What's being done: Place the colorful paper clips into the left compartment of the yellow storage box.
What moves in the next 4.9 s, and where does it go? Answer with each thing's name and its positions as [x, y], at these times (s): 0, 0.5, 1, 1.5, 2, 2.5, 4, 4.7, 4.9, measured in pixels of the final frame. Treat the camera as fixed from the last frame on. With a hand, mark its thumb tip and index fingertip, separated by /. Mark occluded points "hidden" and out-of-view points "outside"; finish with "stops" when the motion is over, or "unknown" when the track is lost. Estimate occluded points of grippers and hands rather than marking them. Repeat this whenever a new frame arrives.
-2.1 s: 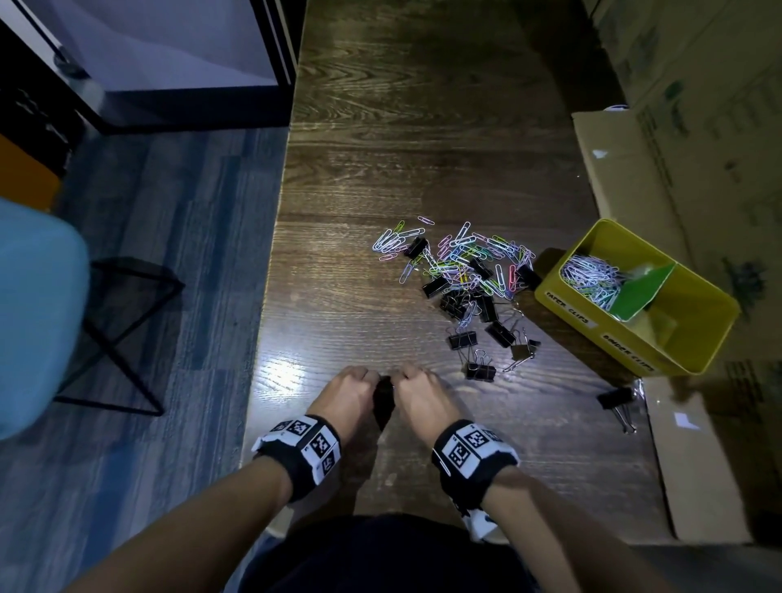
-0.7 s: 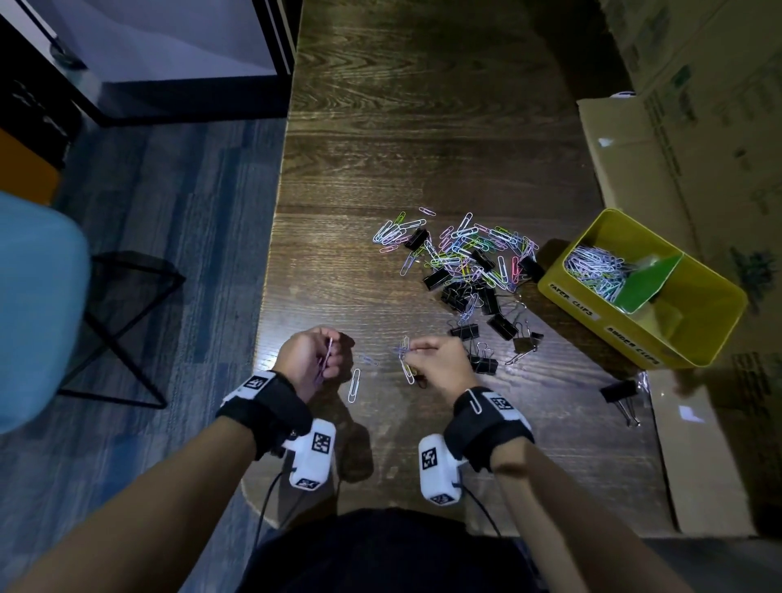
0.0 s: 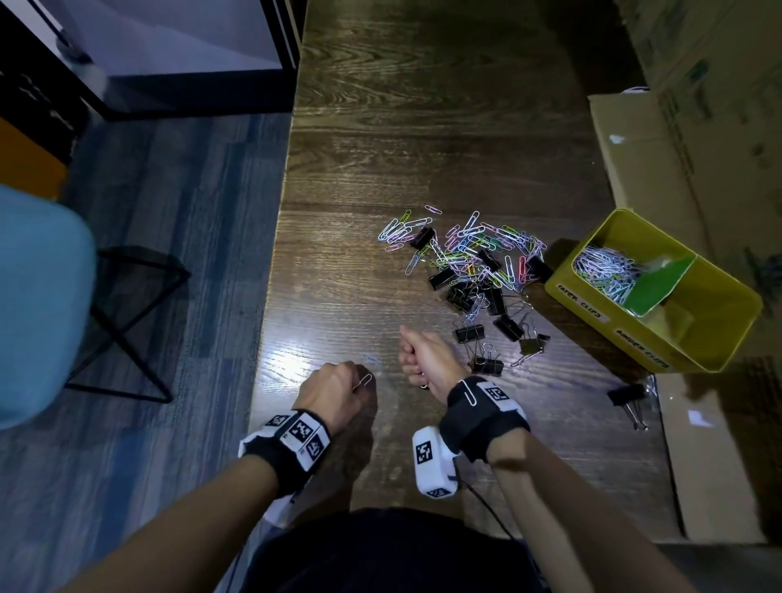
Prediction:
small bunch of colorful paper clips: [360, 381] [358, 380] [348, 358] [409, 295] [641, 229] [618, 238] hidden hidden hidden
small bunch of colorful paper clips: [423, 381] [444, 370] [467, 358] [494, 344] [638, 275] [629, 244] hidden hidden hidden
left hand: [364, 387]/[354, 381] [358, 378]/[348, 372] [344, 359]/[340, 375] [415, 283]/[416, 294] [641, 220]/[649, 226] [602, 230]/[621, 231] [452, 288]/[448, 257] [453, 318]/[449, 302] [456, 315]/[452, 299]
right hand: [399, 328]/[408, 346] [396, 342]/[383, 352] [389, 363]/[385, 367] [485, 296]/[487, 307] [642, 248]/[632, 248] [618, 231]/[629, 218] [499, 293]/[494, 276] [513, 291]/[513, 288] [532, 308]/[528, 305]

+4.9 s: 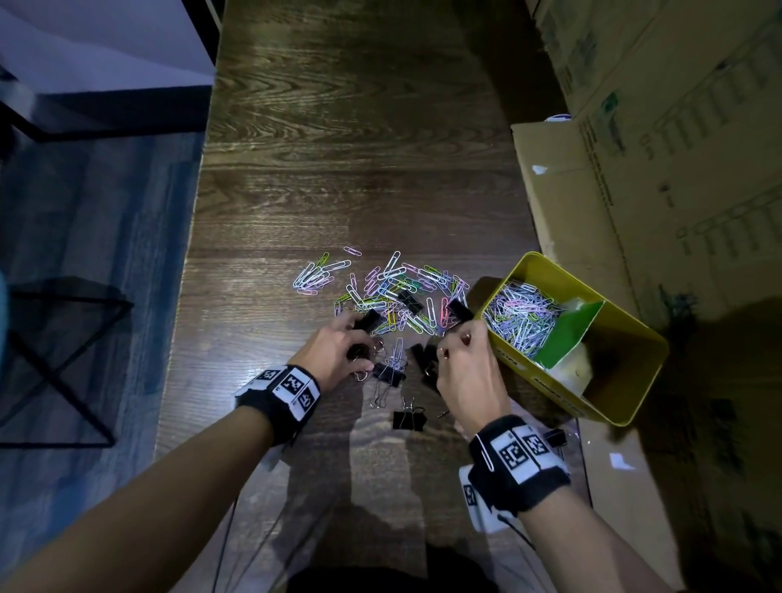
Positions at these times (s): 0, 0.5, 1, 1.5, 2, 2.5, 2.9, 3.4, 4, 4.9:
bunch of colorful paper clips: [320, 274] [320, 274] [320, 274] [320, 274] [320, 274] [335, 274] [348, 312] [338, 318] [338, 325] [542, 268]
bunch of black binder clips: [362, 339] [350, 352] [359, 433] [351, 441] stops
black binder clip: [408, 419] [408, 419] [408, 419] [416, 421] [434, 422] stops
left hand: [372, 367]/[371, 348] [361, 383]/[354, 364] [379, 464]/[376, 416] [385, 376]/[399, 365] [364, 337]/[373, 302] [346, 280]/[342, 243] [345, 314]/[352, 287] [336, 342]/[331, 301] [327, 332]/[324, 325] [524, 280]/[524, 263]
right hand: [447, 360]/[444, 356] [441, 377]/[434, 370] [438, 407]/[437, 359] [422, 409]/[419, 395] [400, 347]/[390, 304] [384, 335]/[392, 292] [358, 348]/[365, 269] [346, 347]/[346, 302] [370, 325]/[367, 326] [529, 286]/[548, 282]

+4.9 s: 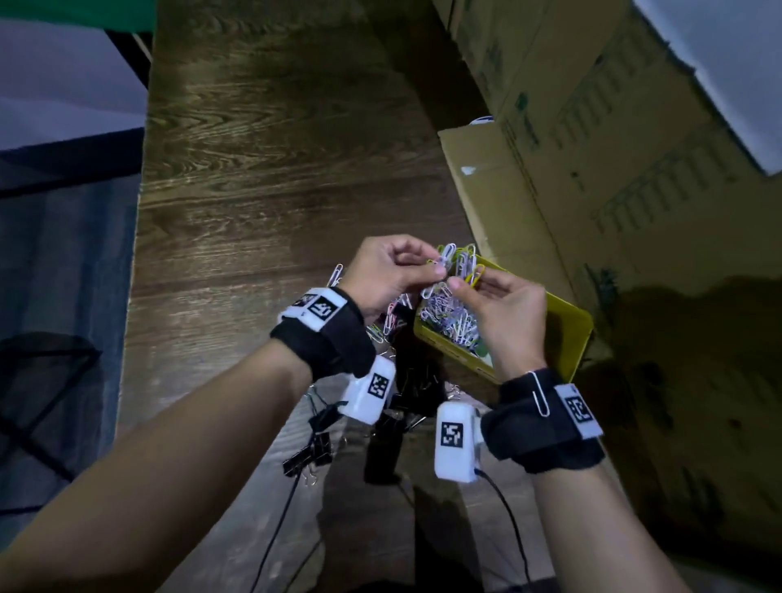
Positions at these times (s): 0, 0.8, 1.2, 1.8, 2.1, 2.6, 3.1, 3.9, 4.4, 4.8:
large bunch of colorful paper clips: [353, 296] [353, 296] [374, 290] [359, 298] [359, 302] [340, 293] [333, 291] [309, 308] [321, 330] [294, 351]
black binder clip: hidden hidden hidden hidden [408, 316] [405, 337] [410, 340] [413, 346] stops
left hand: [440, 277]/[436, 261] [313, 274]/[328, 267] [345, 313]/[373, 285] [390, 314]/[414, 294] [385, 320]/[404, 296] [392, 340]/[401, 324] [387, 346]/[388, 344] [337, 347]/[357, 322] [329, 331]/[337, 301] [292, 371]/[283, 314]
right hand: [444, 281]/[457, 276] [412, 291]/[404, 278] [370, 333]/[361, 305] [392, 363]/[385, 360] [397, 358]/[390, 350] [401, 363]/[395, 355] [412, 372]/[403, 367] [379, 427]/[373, 391] [359, 380]/[360, 337] [302, 394]/[319, 323]

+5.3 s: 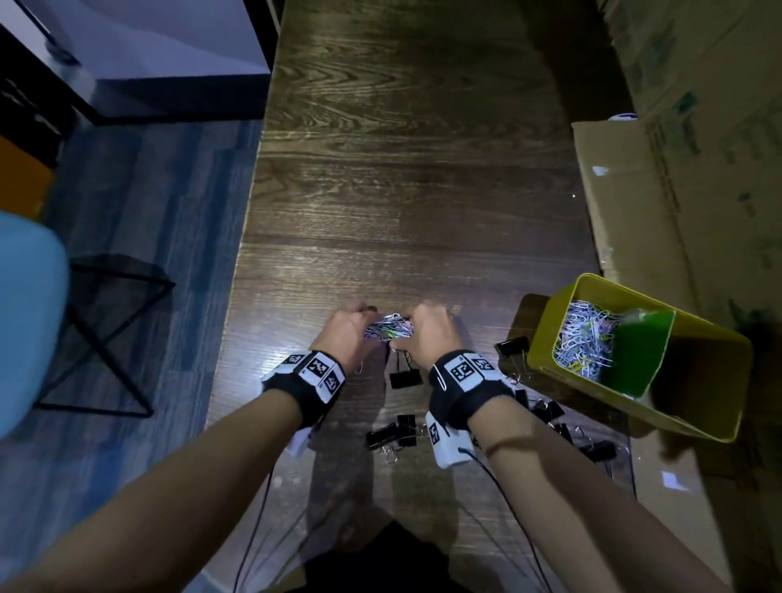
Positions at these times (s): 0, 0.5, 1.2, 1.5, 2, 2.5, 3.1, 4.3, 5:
large bunch of colorful paper clips: [389, 328] [380, 322] [488, 272] [609, 308] hidden hidden hidden hidden hidden
bunch of colorful paper clips: hidden hidden [454, 334] [454, 334] [441, 333] [433, 332] [390, 326] [384, 335] [378, 349]
black binder clip: [406, 379] [406, 379] [406, 379] [406, 379] [406, 379] [429, 400] [458, 426] hidden hidden
left hand: [379, 341]/[381, 314] [363, 319]/[362, 310] [480, 282]/[486, 266] [600, 309]/[602, 296] [566, 284]/[570, 283] [415, 328]/[411, 296] [412, 363]/[430, 343] [367, 367]/[362, 317] [362, 355]/[373, 345]
right hand: [392, 345]/[405, 326] [397, 331]/[400, 314] [508, 305]/[521, 279] [618, 328]/[633, 308] [622, 348]/[623, 314] [406, 403]/[392, 361] [446, 454]/[447, 431] [384, 379]/[407, 302] [402, 355]/[398, 357]

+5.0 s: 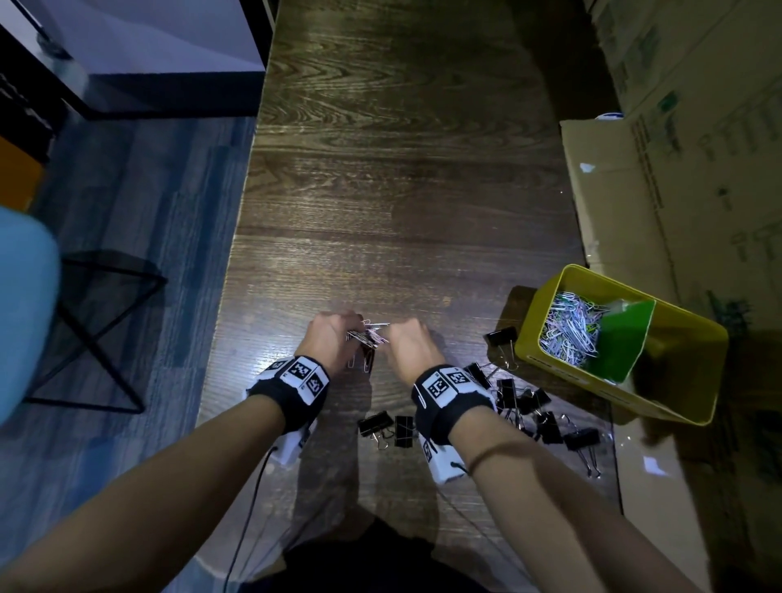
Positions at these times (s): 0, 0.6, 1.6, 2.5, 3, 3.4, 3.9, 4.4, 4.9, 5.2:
bunch of colorful paper clips: [369, 335] [398, 302] [677, 315] hidden hidden hidden hidden hidden hidden hidden
few colorful paper clips: hidden hidden hidden hidden [365, 336] [362, 340] [358, 346] [343, 352] [324, 330] [325, 336]
left hand: [354, 345]/[365, 334] [362, 302]/[367, 291] [584, 305]/[592, 302] [361, 346]/[383, 320] [343, 349]/[357, 338] [358, 341]/[360, 334] [351, 344]/[355, 342] [333, 351]/[339, 344] [324, 332]/[317, 323] [329, 303]/[326, 323]
right hand: [394, 344]/[389, 347] [408, 311]/[414, 295] [599, 315]/[607, 301] [366, 361]/[394, 322] [378, 343]/[381, 342] [378, 342]/[376, 342] [379, 343]/[378, 342] [373, 350]/[371, 352] [375, 340]/[387, 333] [384, 345]/[379, 326]

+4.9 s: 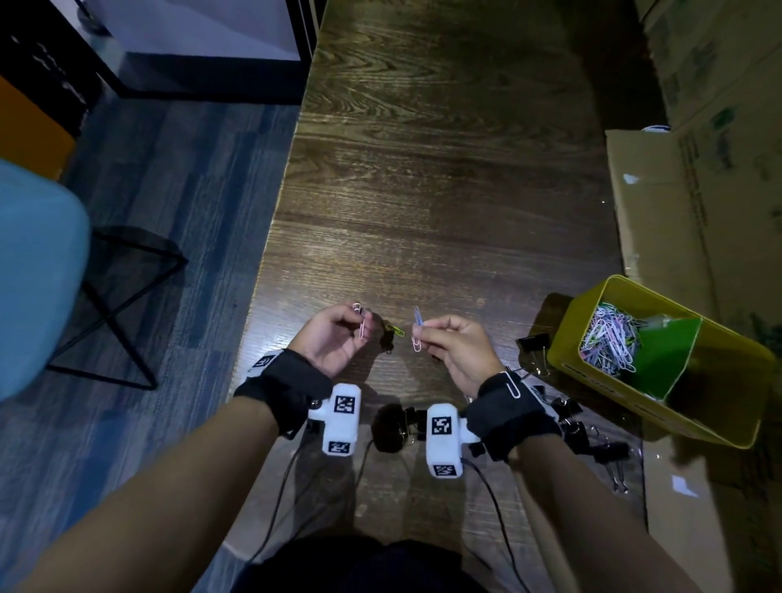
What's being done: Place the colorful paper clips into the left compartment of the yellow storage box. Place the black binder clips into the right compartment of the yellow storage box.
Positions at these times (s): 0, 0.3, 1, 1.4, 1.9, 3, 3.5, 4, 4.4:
few colorful paper clips: [362, 322] [362, 328] [502, 318] [604, 312] [644, 331] hidden hidden hidden hidden
few pink and blue paper clips: [417, 331] [421, 338] [489, 373] [644, 333] [664, 339] hidden hidden hidden hidden
bunch of black binder clips: [409, 423] [409, 423] [409, 423] [409, 423] [409, 423] [464, 369] [490, 396] [534, 345] [731, 385]
bunch of black binder clips: [596, 447] [596, 447] [596, 447] hidden hidden [644, 452] [581, 443] [719, 451] outside
left hand: [362, 323]/[356, 313] [367, 295]/[364, 314] [391, 345]/[384, 347] [583, 323]/[589, 323] [646, 334]/[653, 331] [491, 388]/[502, 378] [520, 418]/[514, 391] [572, 359]/[580, 343] [737, 407]/[755, 380]
right hand: [412, 335]/[425, 329] [420, 341]/[415, 322] [487, 365]/[484, 361] [660, 338]/[644, 328] [685, 324]/[661, 311] [640, 467]/[635, 449] [574, 448]/[583, 438] [709, 440]/[711, 439] outside

